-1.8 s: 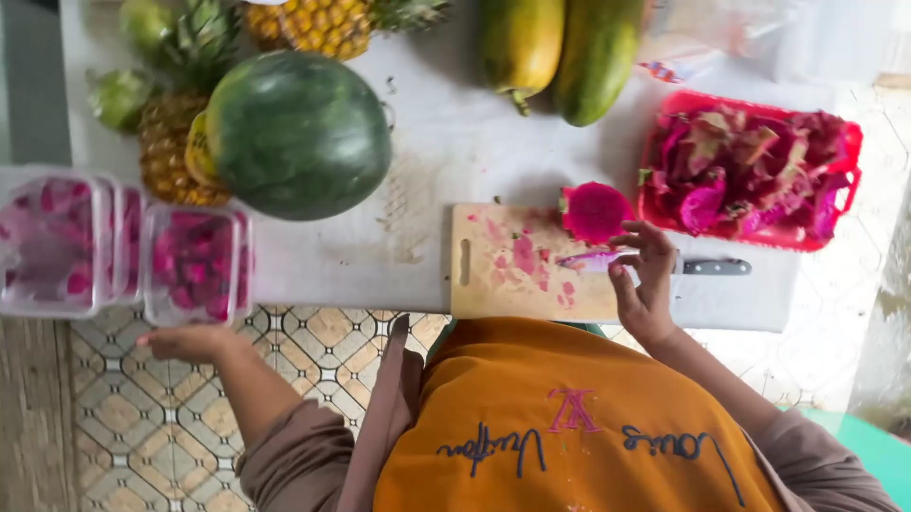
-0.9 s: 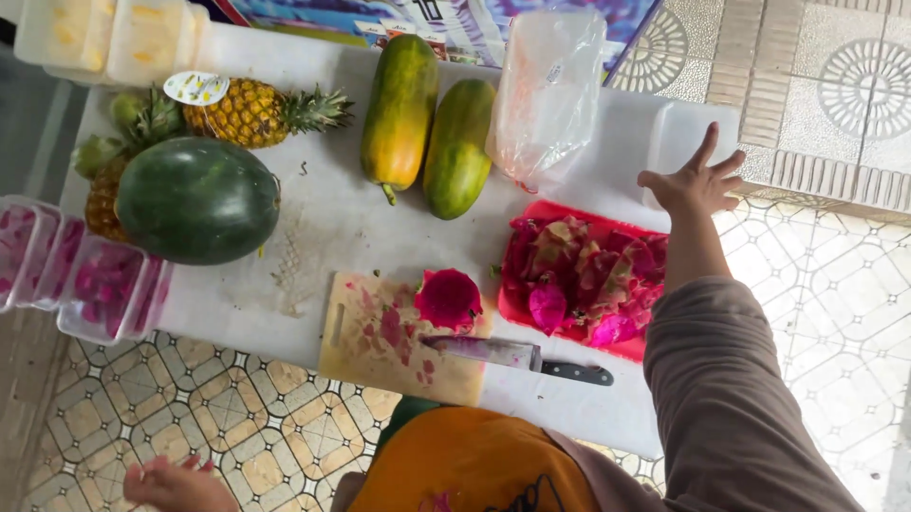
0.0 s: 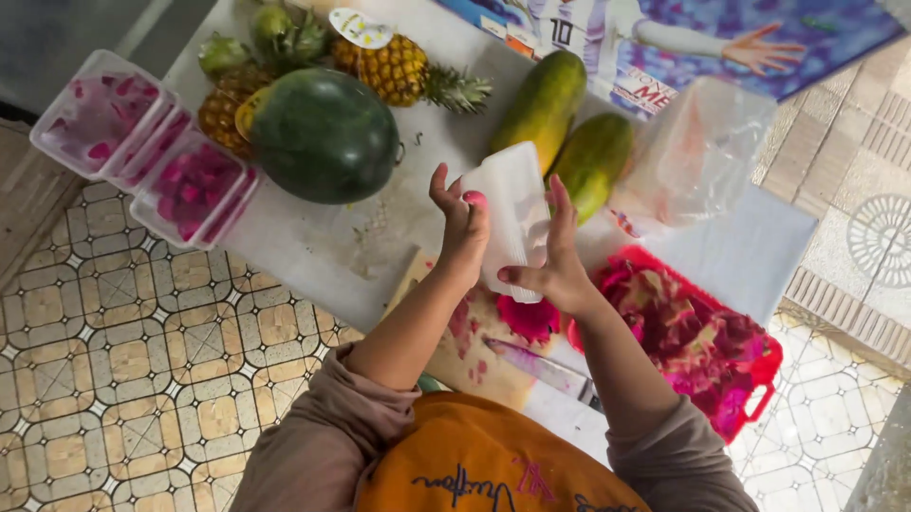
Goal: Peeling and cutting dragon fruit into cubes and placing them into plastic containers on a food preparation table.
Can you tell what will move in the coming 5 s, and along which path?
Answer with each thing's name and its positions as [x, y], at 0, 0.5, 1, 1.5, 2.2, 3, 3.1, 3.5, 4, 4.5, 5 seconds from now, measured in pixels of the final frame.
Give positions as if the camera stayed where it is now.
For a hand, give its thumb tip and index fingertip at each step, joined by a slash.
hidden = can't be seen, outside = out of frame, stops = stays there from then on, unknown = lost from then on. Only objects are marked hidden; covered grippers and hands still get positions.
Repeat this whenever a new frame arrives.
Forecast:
clear plastic container: [507, 220] [467, 207] [461, 211] [474, 193] [474, 193] [438, 222] [436, 221] [433, 212] [479, 210] stops
clear plastic lid: hidden [484, 185] [836, 248] [701, 252] stops
left hand: [465, 185]/[440, 168] [393, 175]/[410, 175] [404, 190]/[407, 202] [397, 198]/[399, 202] [367, 191]/[381, 197] [366, 206]/[387, 200] [360, 205]/[382, 199] [362, 206]/[385, 199] [373, 206]/[394, 200] [386, 193]/[400, 200] [384, 196]/[401, 203]
right hand: [497, 279]/[559, 177] [471, 217]/[520, 149] [766, 241]/[868, 263] [800, 210]/[860, 227] [426, 232]/[431, 156] [439, 175]/[455, 167] [444, 164]/[456, 167] [441, 159]/[449, 169] [444, 164]/[450, 170] [433, 157]/[445, 167] [434, 150]/[448, 160]

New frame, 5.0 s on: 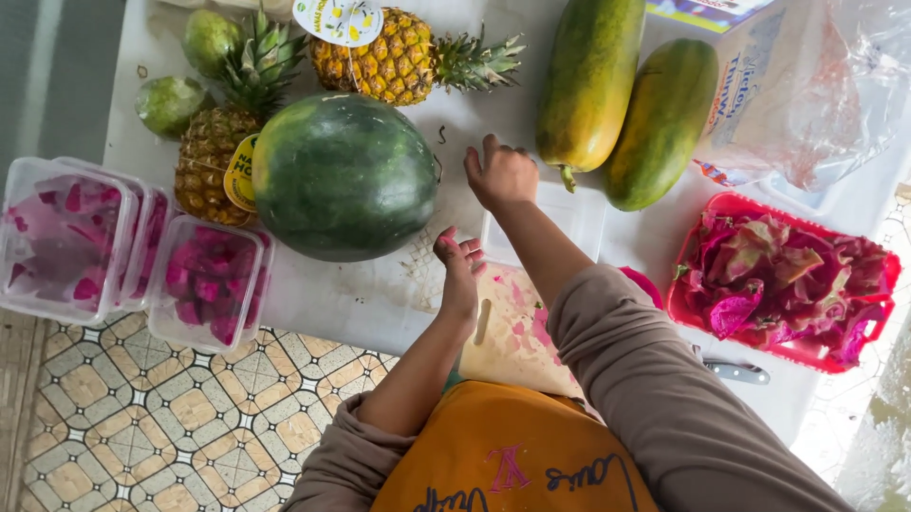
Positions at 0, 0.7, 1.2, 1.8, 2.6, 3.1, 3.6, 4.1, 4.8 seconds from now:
clear plastic container: [562, 223] [569, 225] [577, 230] [576, 226] [560, 223] [568, 231] [524, 248] [530, 247] [508, 241]
left hand: [440, 240]/[453, 232] [523, 256]/[472, 197] [511, 238]/[466, 197] [508, 235]/[465, 196] [509, 239]/[456, 198] [506, 233]/[462, 206] [509, 227]/[463, 206] [511, 227]/[467, 207] [526, 299]/[489, 200]
right hand: [470, 156]/[489, 162] [484, 178]/[494, 185] [487, 194]/[491, 196] [477, 199]/[485, 197] [462, 190]/[478, 203] [489, 183]/[495, 162] [512, 187]/[522, 188] [519, 183]/[522, 187] [525, 183]/[542, 192]

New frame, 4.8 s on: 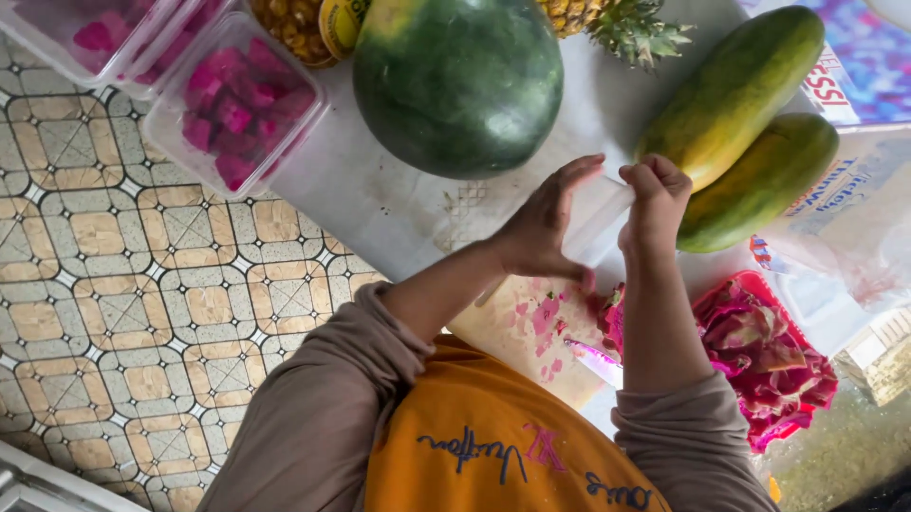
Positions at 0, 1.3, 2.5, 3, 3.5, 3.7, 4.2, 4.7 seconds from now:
clear plastic container: [598, 220] [673, 276] [669, 274] [659, 271] [648, 280] [643, 276] [648, 259] [626, 232]
left hand: [593, 284]/[600, 171] [639, 355]/[719, 226] [644, 352]/[698, 214] [639, 332]/[688, 205] [633, 367]/[710, 253] [649, 310]/[692, 261] [611, 250]/[647, 231] [619, 210]/[621, 158]
right hand: [624, 171]/[639, 188] [752, 209]/[723, 242] [773, 227]/[733, 244] [762, 205]/[735, 222] [779, 213]/[742, 239] [795, 231]/[718, 242] [782, 254]/[706, 257] outside

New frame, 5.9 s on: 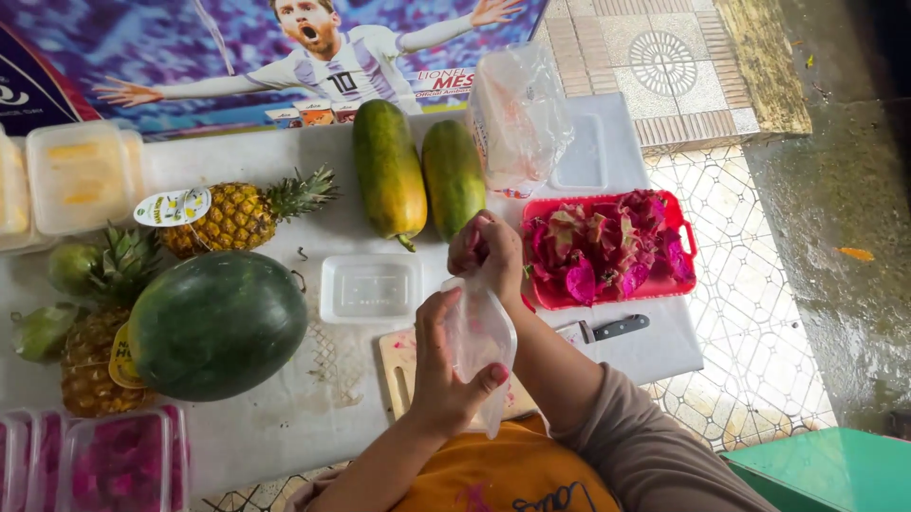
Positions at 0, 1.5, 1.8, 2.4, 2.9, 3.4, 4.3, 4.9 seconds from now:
clear plastic container: [477, 348] [478, 324] [479, 337] [449, 420] [434, 410] [447, 403] [344, 333] [392, 410]
clear plastic container: [484, 346] [484, 323] [485, 336] [456, 419] [441, 408] [448, 400] [642, 168] [583, 170]
left hand: [500, 367]/[456, 292] [523, 383]/[474, 309] [511, 401]/[467, 319] [468, 457]/[437, 378] [430, 436]/[412, 365] [422, 391]/[434, 326] [301, 359]/[292, 303] [362, 445]/[333, 393]
right hand: [479, 223]/[478, 250] [461, 233]/[472, 267] [475, 241]/[476, 276] [433, 321]/[460, 344] [431, 317]/[431, 343] [472, 358]/[468, 346] [706, 200]/[741, 170] [606, 148]/[614, 144]

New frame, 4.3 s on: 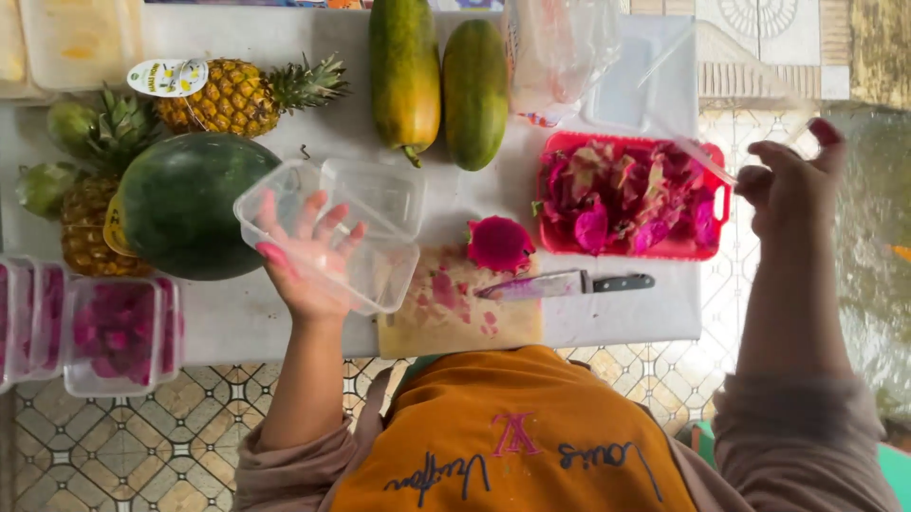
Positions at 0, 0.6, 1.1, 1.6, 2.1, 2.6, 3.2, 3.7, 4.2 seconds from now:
clear plastic container: [327, 238] [366, 321] [389, 223] [369, 194] stops
clear plastic container: [683, 107] [623, 109] stops
black-handled kitchen knife: [569, 284] [569, 284] [569, 284] [569, 284] [569, 284] [564, 286] [526, 219] [529, 275] [540, 296]
dragon fruit piece: [500, 243] [500, 243] [500, 243] [500, 243] [500, 243] [500, 243] [499, 244] [497, 269] [495, 270]
left hand: [264, 250]/[270, 195] [318, 345]/[306, 293] [355, 277]/[330, 217] [305, 291]/[312, 277] [339, 248]/[331, 244] [429, 251]/[427, 248] [458, 247]/[466, 246] [465, 265]/[465, 251] [466, 266]/[465, 252]
right hand: [750, 157]/[802, 127] [655, 85]/[666, 82] [495, 221]/[485, 202] [414, 211]/[423, 182] [598, 267]/[596, 258] [617, 294]/[613, 278] [548, 291]/[546, 281] [562, 337]/[569, 308] [578, 345]/[584, 337]

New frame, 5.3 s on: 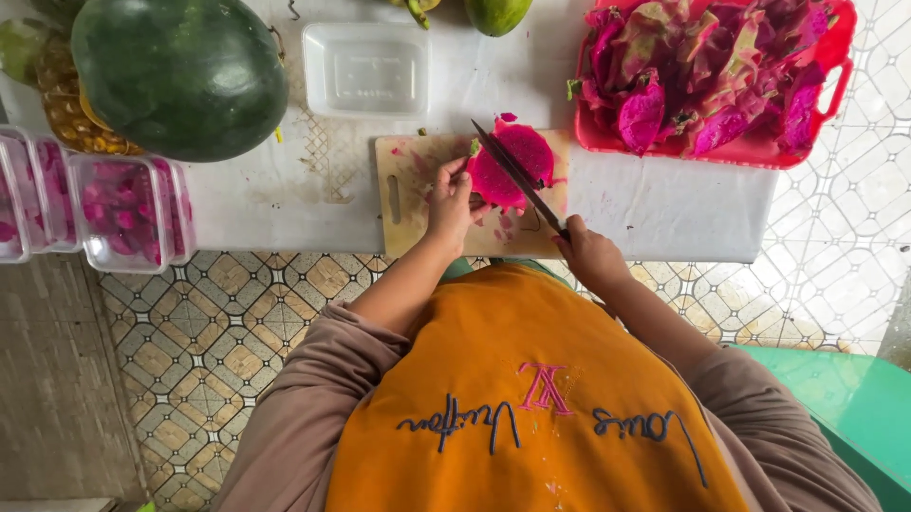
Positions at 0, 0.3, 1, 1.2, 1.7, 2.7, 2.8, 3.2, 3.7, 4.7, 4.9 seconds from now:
black-handled kitchen knife: [524, 182] [514, 188] [500, 234] [500, 234] [500, 234] [500, 234] [500, 234] [500, 234] [508, 192] [422, 148] [415, 141]
dragon fruit piece: [498, 174] [421, 195] [480, 162] [479, 162] [466, 156] [477, 162] [478, 163] [490, 167] [358, 147] [337, 95] [336, 90]
left hand: [461, 174]/[462, 164] [390, 195]/[390, 182] [416, 171]/[433, 144] [415, 151]/[431, 140] [399, 150]/[417, 127] [398, 161]/[427, 141] [400, 163]/[429, 143] [410, 168]/[447, 150] [306, 152]/[336, 130] [302, 108]/[313, 87] [301, 103]/[311, 83]
right hand: [557, 242]/[571, 237] [558, 244]/[568, 224] [530, 175]/[527, 139] [534, 171]/[533, 137] [535, 159]/[535, 133] [544, 157]/[543, 136] [545, 157]/[544, 134] [564, 145]/[557, 125] [567, 249]/[563, 213] [500, 204]/[507, 181] [491, 201]/[496, 176]

